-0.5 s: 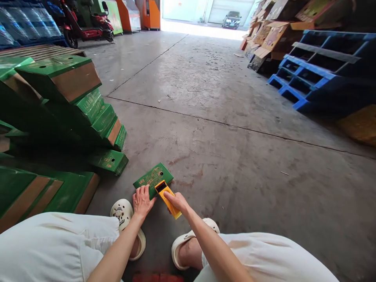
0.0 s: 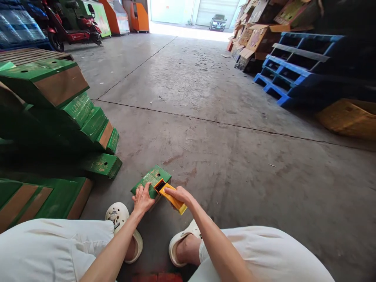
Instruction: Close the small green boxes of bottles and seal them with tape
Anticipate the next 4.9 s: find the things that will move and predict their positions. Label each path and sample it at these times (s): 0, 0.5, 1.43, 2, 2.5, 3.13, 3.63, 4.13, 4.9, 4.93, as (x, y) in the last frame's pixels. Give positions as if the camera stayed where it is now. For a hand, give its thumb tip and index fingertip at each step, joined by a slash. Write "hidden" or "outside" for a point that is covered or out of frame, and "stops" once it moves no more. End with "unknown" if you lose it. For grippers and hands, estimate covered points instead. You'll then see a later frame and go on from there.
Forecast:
small closed green box: (152, 184) (156, 190) (152, 183) (151, 182) (151, 178) (160, 190) (161, 192) (162, 191) (157, 191) (157, 191)
orange tape dispenser: (171, 197) (164, 191) (187, 213) (177, 205) (169, 198) (179, 203) (180, 205) (181, 207) (184, 198) (183, 198)
left hand: (151, 198)/(149, 184) (150, 195)/(144, 182) (153, 199)/(139, 179) (152, 198)/(142, 177) (151, 192)/(141, 174) (159, 203)/(150, 183) (161, 205)/(155, 184) (160, 203)/(154, 183) (162, 189)/(150, 176) (162, 188)/(150, 176)
right hand: (165, 189)/(170, 199) (158, 185)/(164, 193) (178, 204)/(188, 217) (172, 199)/(177, 208) (164, 192)/(170, 200) (172, 200)/(179, 206) unknown

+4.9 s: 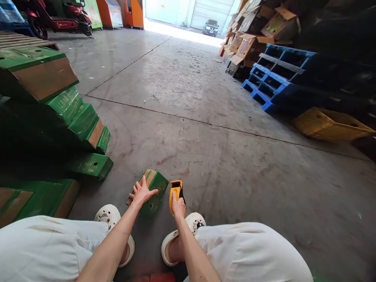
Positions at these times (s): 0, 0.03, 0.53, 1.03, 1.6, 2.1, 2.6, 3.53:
small closed green box: (150, 190) (150, 190) (152, 192) (156, 197) (158, 197) (163, 192) (112, 164) (85, 161)
orange tape dispenser: (177, 197) (176, 197) (172, 210) (181, 206) (181, 205) (188, 201) (181, 200) (171, 196)
left hand: (155, 189)/(143, 176) (155, 187)/(143, 176) (158, 188)/(145, 178) (158, 194)/(150, 190) (151, 191)/(151, 192) (159, 190)/(153, 185) (108, 173)/(116, 157) (131, 194)/(134, 192)
right hand: (175, 192)/(175, 201) (174, 193)/(175, 201) (166, 212)/(169, 214) (171, 206)/(174, 206) (175, 204)/(179, 209) (181, 198)/(183, 205) unknown

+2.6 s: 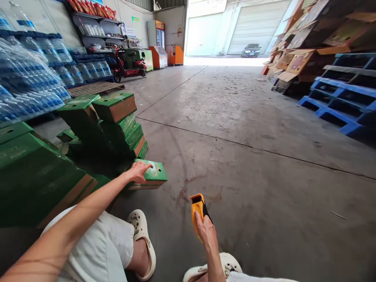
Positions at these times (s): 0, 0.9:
small closed green box: (148, 174) (130, 168)
orange tape dispenser: (209, 230) (197, 222)
left hand: (144, 181)/(152, 168) (159, 207)/(161, 205)

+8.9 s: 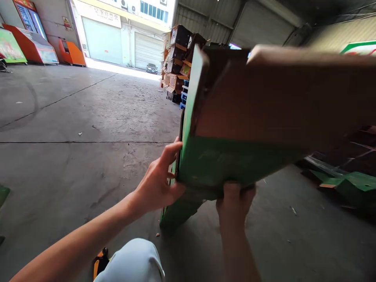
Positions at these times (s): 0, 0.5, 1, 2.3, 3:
small open green box of bottles: (247, 125) (20, 111) (135, 165) (137, 194) (137, 194)
left hand: (182, 182)/(185, 147) (105, 172)/(103, 139) (126, 200)/(128, 184) (144, 212)/(149, 204) (116, 216)/(119, 211)
right hand: (225, 174)/(233, 154) (134, 151)/(148, 133) (142, 189)/(147, 183) outside outside

